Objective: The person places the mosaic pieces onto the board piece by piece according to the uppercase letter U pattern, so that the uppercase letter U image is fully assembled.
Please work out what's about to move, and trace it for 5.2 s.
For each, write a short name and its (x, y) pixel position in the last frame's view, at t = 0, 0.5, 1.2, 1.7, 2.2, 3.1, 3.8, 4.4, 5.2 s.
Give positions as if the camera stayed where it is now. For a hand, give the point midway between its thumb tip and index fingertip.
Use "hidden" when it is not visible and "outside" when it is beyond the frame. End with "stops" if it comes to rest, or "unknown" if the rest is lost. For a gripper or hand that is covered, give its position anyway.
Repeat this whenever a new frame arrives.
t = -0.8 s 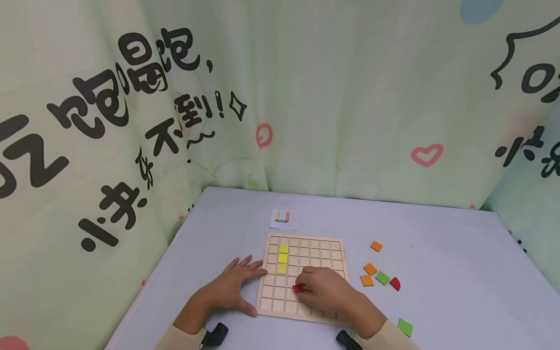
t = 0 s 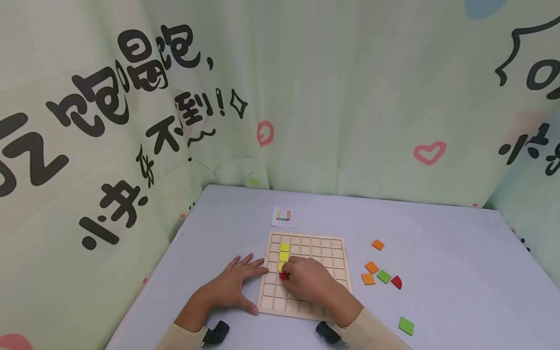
right hand: (291, 275) (290, 275) (289, 274) (290, 275) (313, 275) (370, 273) (395, 279) (398, 279) (388, 277)

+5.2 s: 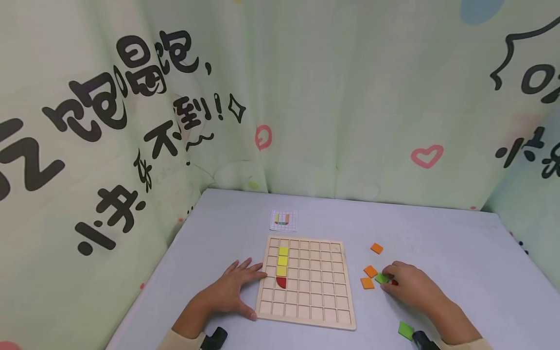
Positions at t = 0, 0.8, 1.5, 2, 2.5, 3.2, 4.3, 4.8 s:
green square tile: (382, 279) (381, 280) (362, 281) (345, 279) (325, 280) (303, 283) (293, 283) (292, 284)
right hand: (387, 281) (383, 280) (365, 280) (348, 278) (330, 279) (308, 282) (298, 281) (298, 282)

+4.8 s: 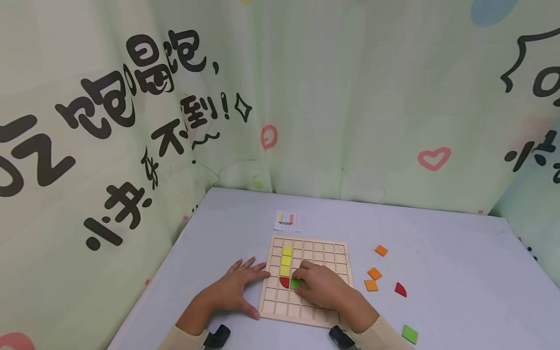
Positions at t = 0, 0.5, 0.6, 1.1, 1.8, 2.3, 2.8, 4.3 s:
green square tile: (409, 334) (409, 334) (409, 334) (409, 334) hidden hidden hidden (395, 318)
right hand: (301, 282) (302, 282) (302, 282) (318, 285) (359, 295) (384, 312) (403, 323) (400, 320)

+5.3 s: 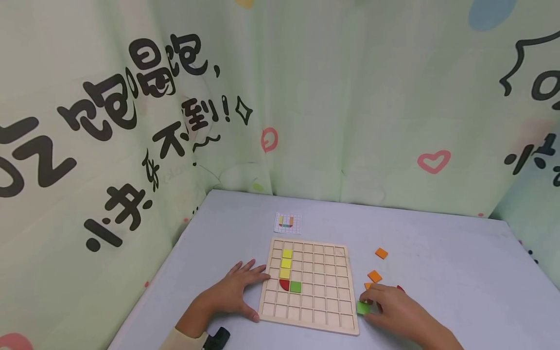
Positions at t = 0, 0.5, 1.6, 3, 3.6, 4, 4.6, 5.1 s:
green square tile: (363, 308) (343, 305) (316, 290) (308, 288) stops
right hand: (369, 306) (349, 302) (322, 288) (314, 286) (316, 286) (331, 286) (366, 285) (391, 289)

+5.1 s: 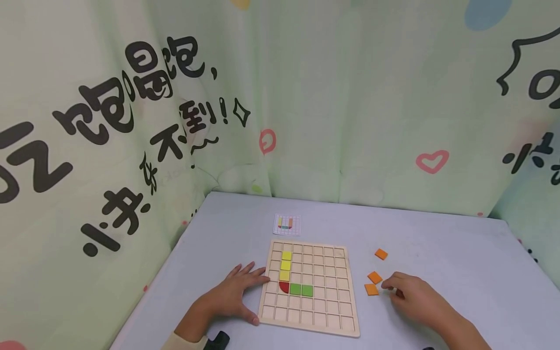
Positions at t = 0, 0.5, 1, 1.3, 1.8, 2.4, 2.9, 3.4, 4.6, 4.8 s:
red quarter-circle tile: hidden (401, 294) (401, 294) (397, 294) (396, 292) (389, 292) (372, 289) (356, 288) (328, 290) (324, 289)
right hand: (391, 290) (406, 292) (406, 292) (401, 293) (394, 293) (388, 293) (373, 291) (356, 288) (330, 289) (326, 289)

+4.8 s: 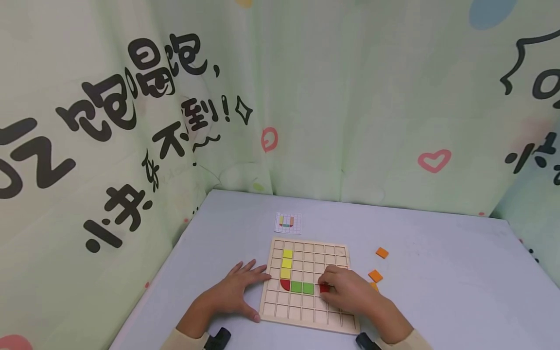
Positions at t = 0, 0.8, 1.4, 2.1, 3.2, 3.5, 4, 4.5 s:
right hand: (327, 287) (322, 287) (322, 287) (327, 287) (367, 287) (372, 287) (378, 285) (379, 285)

